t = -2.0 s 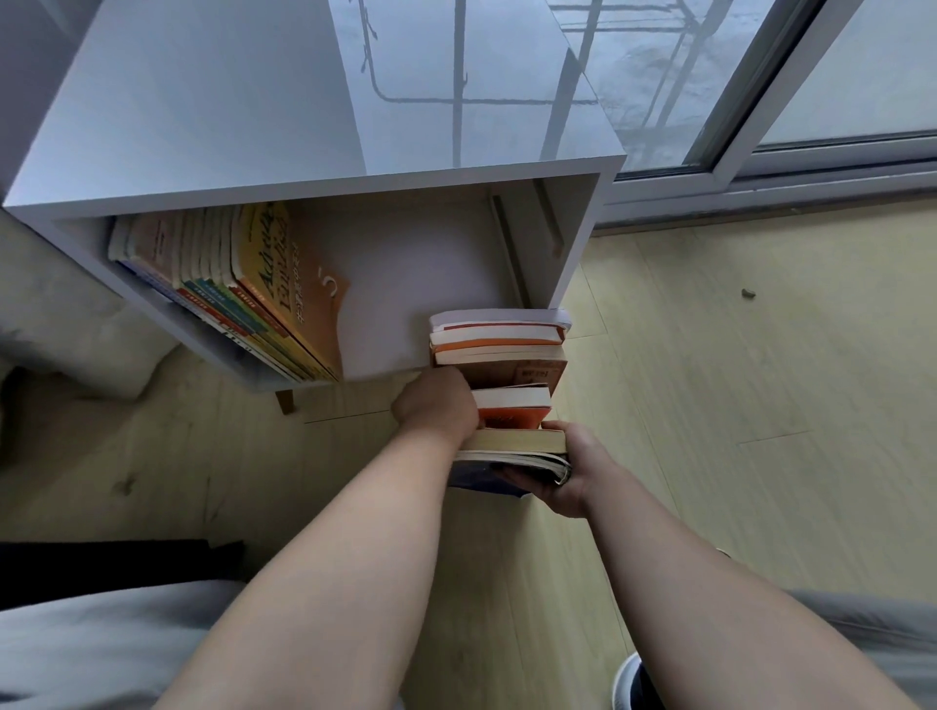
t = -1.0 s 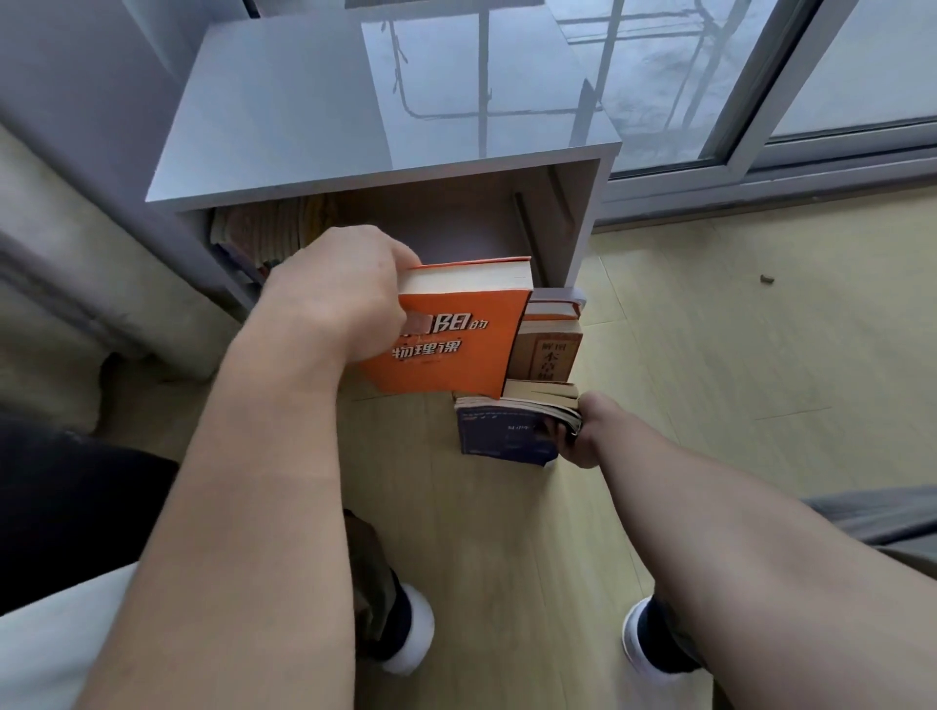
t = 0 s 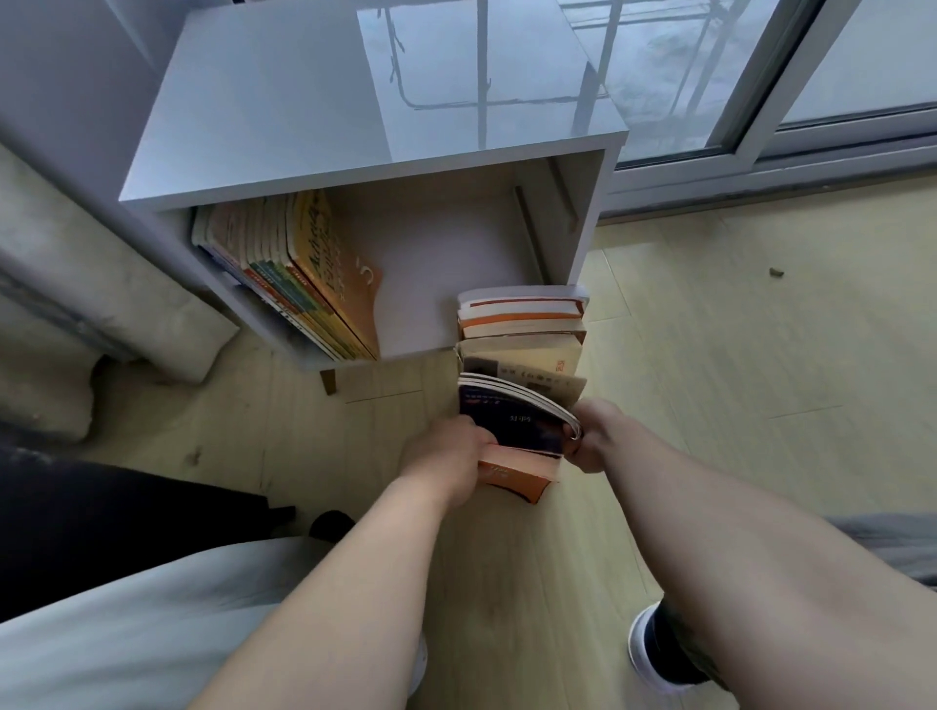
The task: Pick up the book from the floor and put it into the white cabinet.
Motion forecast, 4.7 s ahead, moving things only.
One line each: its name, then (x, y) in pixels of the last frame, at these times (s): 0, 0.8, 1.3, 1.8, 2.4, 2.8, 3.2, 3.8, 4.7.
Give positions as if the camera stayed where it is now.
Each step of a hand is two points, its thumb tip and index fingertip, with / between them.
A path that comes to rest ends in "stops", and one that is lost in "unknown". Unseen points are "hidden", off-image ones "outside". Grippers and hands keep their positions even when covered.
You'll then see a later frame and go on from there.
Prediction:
orange book: (512, 473) (519, 457) (532, 422) (533, 396) (533, 405) (533, 391) (529, 370) (534, 368) (535, 390)
thin blue book: (515, 422) (623, 425) (617, 486) (531, 444) (530, 440) (527, 435) (523, 422) (524, 422) (519, 429)
stack of paperback books: (521, 328) (521, 328) (521, 328) (521, 328) (521, 328) (521, 328) (521, 328) (520, 308) (516, 320)
left hand: (476, 458)/(502, 443) (486, 453)/(494, 451) (514, 411)/(507, 411) (475, 361)/(496, 394) (502, 412)/(505, 412) (500, 392)/(501, 391) (472, 366)/(492, 368) (491, 321)/(498, 357) (481, 349)/(500, 377)
right hand: (572, 430)/(557, 419) (681, 456)/(651, 435) (649, 477)/(651, 476) (572, 443)/(567, 451) (555, 397)/(546, 411) (558, 393)/(544, 410) (555, 348)/(540, 395) (554, 371)/(544, 389) (540, 343)/(537, 372)

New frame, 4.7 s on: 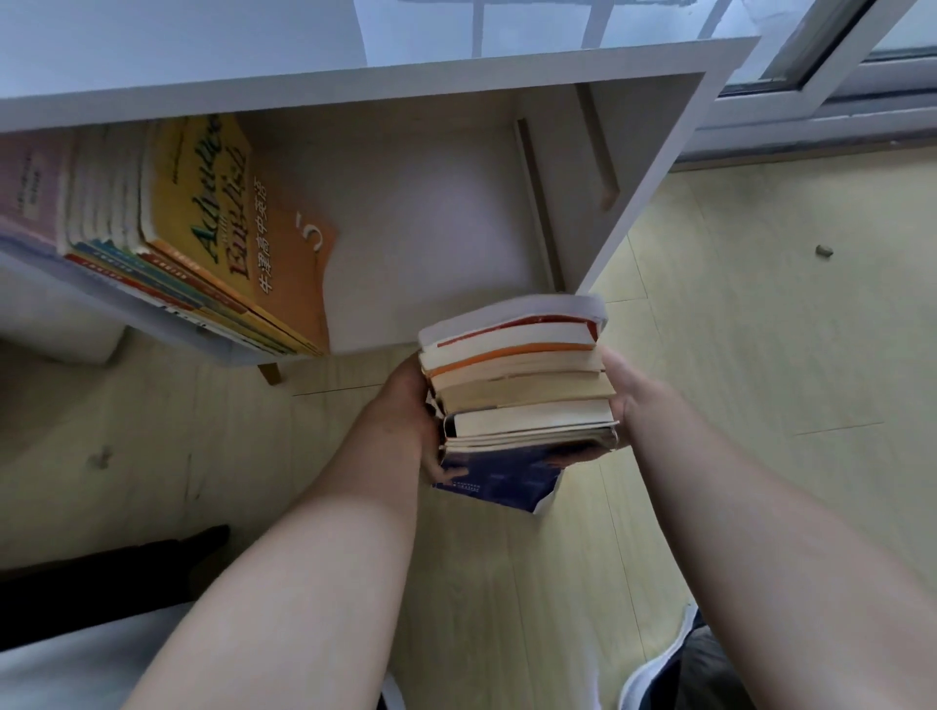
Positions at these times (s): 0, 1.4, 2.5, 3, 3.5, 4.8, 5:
orange book: (530, 419) (522, 471) (524, 470) (514, 474) (516, 476) (521, 562) (506, 513)
thin blue book: (505, 471) (523, 505) (530, 502) (528, 507) (531, 505) (558, 601) (546, 548)
stack of paperback books: (517, 375) (508, 431) (511, 430) (512, 433) (511, 435) (483, 517) (449, 468)
left hand: (460, 359)/(483, 395) (443, 390)/(477, 428) (458, 406)/(470, 438) (458, 398)/(466, 415) (472, 409)/(477, 420) (406, 453)/(437, 480) (367, 422)/(394, 442)
right hand: (540, 355)/(533, 394) (545, 377)/(546, 405) (551, 406)/(547, 435) (541, 386)/(534, 417) (525, 373)/(505, 429) (508, 349)/(515, 388) (451, 284)/(460, 332)

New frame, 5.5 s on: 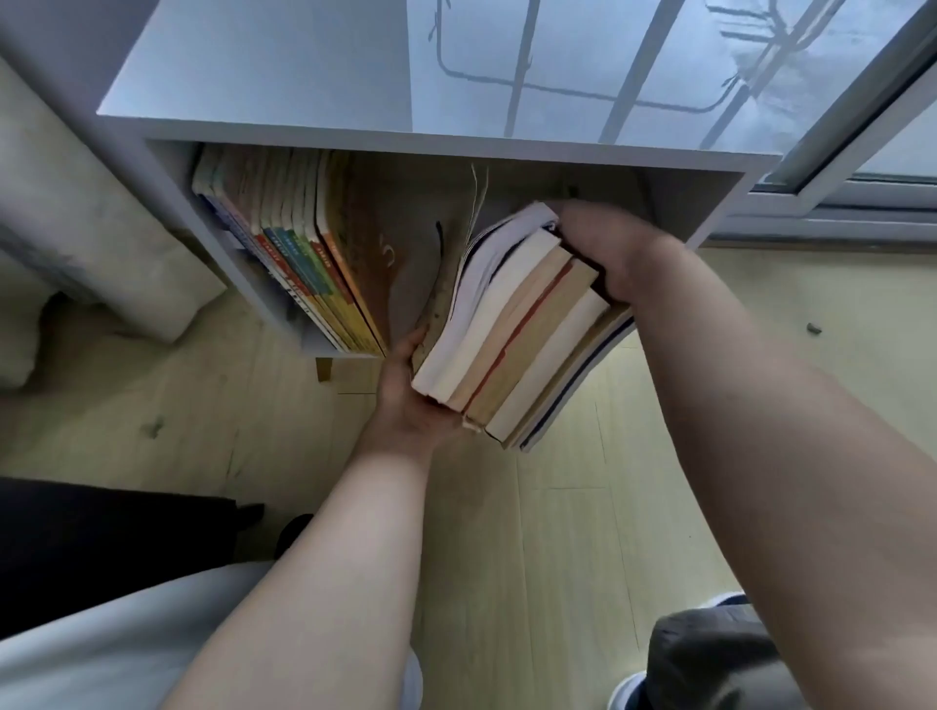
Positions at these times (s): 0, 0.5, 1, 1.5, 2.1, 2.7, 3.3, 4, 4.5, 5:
orange book: (545, 366) (509, 278) (496, 272) (473, 275) (452, 278) (430, 267) (427, 269) (437, 284) (447, 300) (447, 300)
thin blue book: (575, 386) (542, 286) (538, 274) (504, 278) (493, 290) (471, 279) (464, 278) (464, 193) (471, 270) (471, 270)
stack of paperback books: (512, 325) (470, 264) (464, 258) (433, 256) (410, 256) (391, 250) (387, 247) (383, 209) stops
left hand: (437, 331)/(476, 350) (410, 301)/(459, 311) (410, 290)/(462, 308) (390, 293)/(448, 300) (391, 314)/(421, 304) (377, 309)/(406, 302) (413, 328)/(418, 308) (453, 205)/(443, 231) (481, 379)/(478, 370) (527, 399)/(507, 410)
right hand: (521, 217)/(520, 249) (605, 194)/(565, 212) (526, 271)/(477, 293) (497, 277)/(461, 299) (482, 269)/(453, 289) (458, 253)/(431, 273) (463, 273)/(433, 287) (477, 260)/(466, 258) (517, 341)/(503, 337) (545, 391)/(540, 370)

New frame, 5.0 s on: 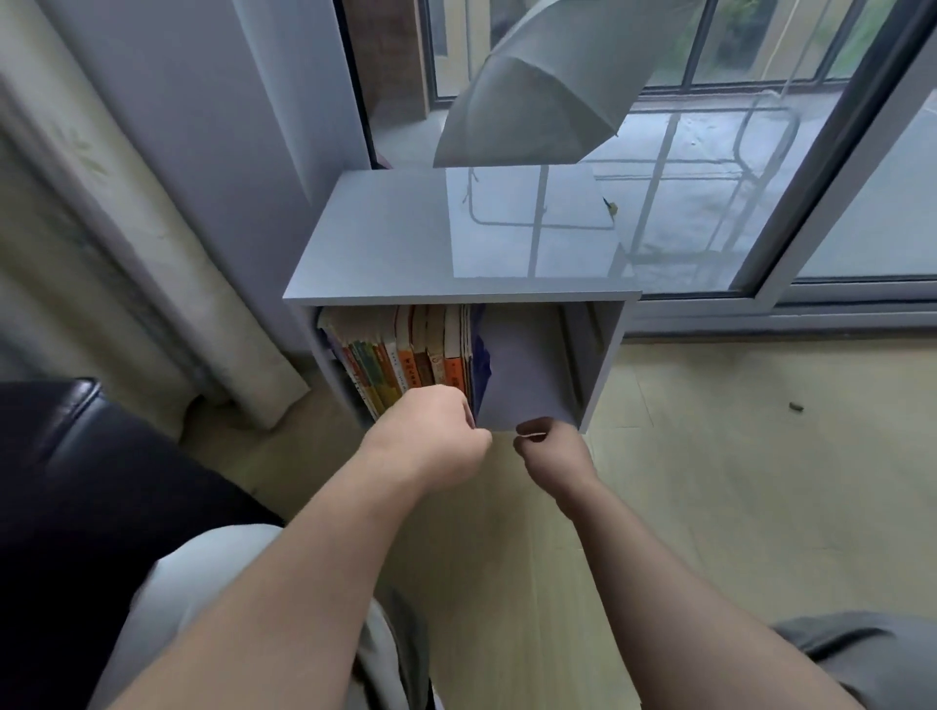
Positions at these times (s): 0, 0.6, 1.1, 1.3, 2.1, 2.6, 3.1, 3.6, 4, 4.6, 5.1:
thin blue book: (480, 360) (480, 360) (476, 375) (478, 370) (504, 364) (513, 365) (525, 374) (529, 375) (525, 375) (525, 375) (533, 376)
left hand: (483, 422)/(475, 430) (409, 367)/(434, 337) (441, 366)/(467, 340) (436, 361)/(458, 337) (445, 361)/(480, 340) (447, 359)/(485, 333) (463, 359)/(465, 350) (474, 350)/(478, 356) (471, 342)/(472, 345) (472, 349)/(478, 351) (474, 348)/(482, 353)
right hand: (522, 437)/(520, 425) (480, 335)/(477, 358) (472, 331)/(473, 348) (467, 338)/(471, 348) (513, 360)/(534, 338) (539, 355)/(532, 342) (554, 367)/(547, 356) (558, 367)/(550, 353) (554, 366)/(545, 350) (552, 366)/(545, 351) (564, 367)/(553, 353)

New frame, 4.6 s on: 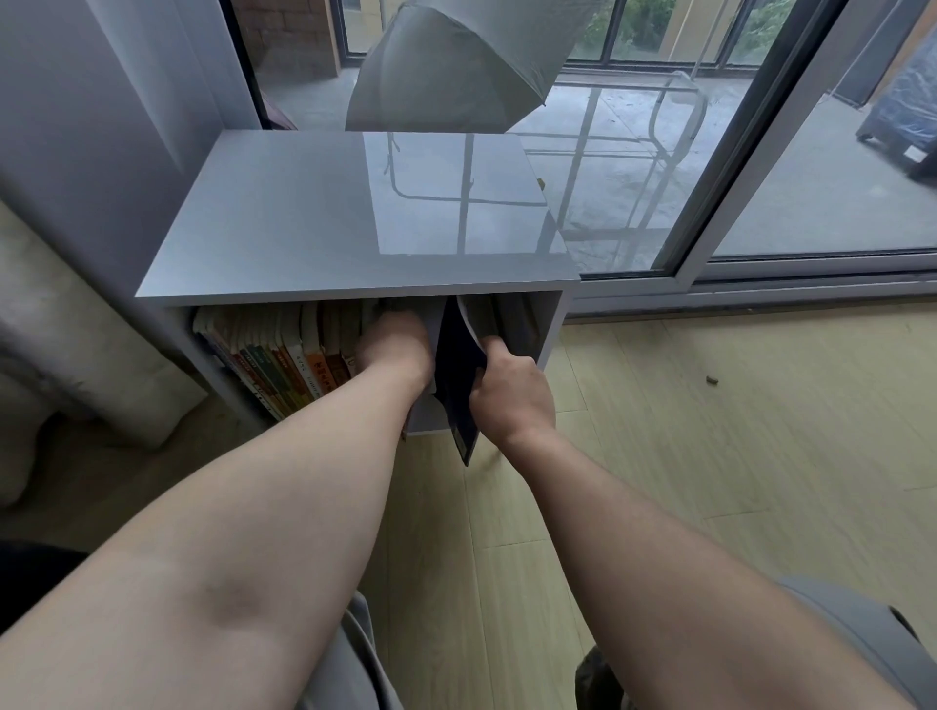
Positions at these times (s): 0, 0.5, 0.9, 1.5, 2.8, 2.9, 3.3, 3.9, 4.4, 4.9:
thin blue book: (458, 376) (467, 379) (508, 458) (566, 504) (568, 436) (571, 447) (574, 487) (529, 419) (520, 397) (553, 441)
left hand: (398, 352)/(404, 353) (399, 352)/(409, 358) (434, 428)/(461, 407) (527, 415)/(549, 430) (443, 315)/(487, 333) (478, 340)/(518, 349) (549, 393)/(559, 391) (405, 273)/(452, 294) (415, 272)/(465, 269) (517, 332)/(542, 327)
right hand: (488, 370)/(480, 352) (501, 371)/(489, 356) (596, 420)/(581, 388) (679, 411)/(701, 418) (745, 425)/(743, 454) (734, 428)/(734, 461) (687, 448)/(620, 436) (732, 410)/(702, 425) (694, 418)/(687, 388) (718, 406)/(623, 406)

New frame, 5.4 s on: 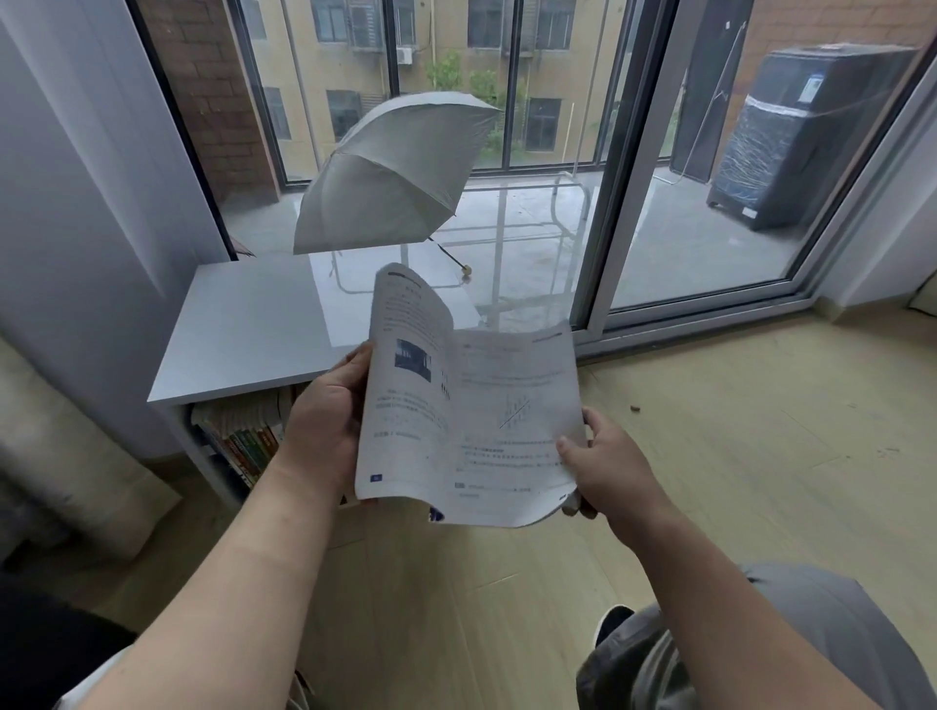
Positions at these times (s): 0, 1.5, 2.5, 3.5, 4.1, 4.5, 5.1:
thin blue book: (454, 417) (435, 419) (416, 501) (407, 439) (388, 418) (383, 422) (378, 425)
left hand: (376, 347)/(402, 338) (337, 340)/(365, 340) (371, 382)/(368, 405) (389, 401)/(386, 415) (372, 401)/(378, 384) (351, 407)/(371, 388) (357, 418)/(368, 408)
right hand: (562, 439)/(555, 413) (548, 433)/(551, 417) (486, 476)/(468, 471) (397, 509)/(409, 465) (380, 456)/(383, 452) (370, 463)/(372, 452) (370, 473)/(368, 458)

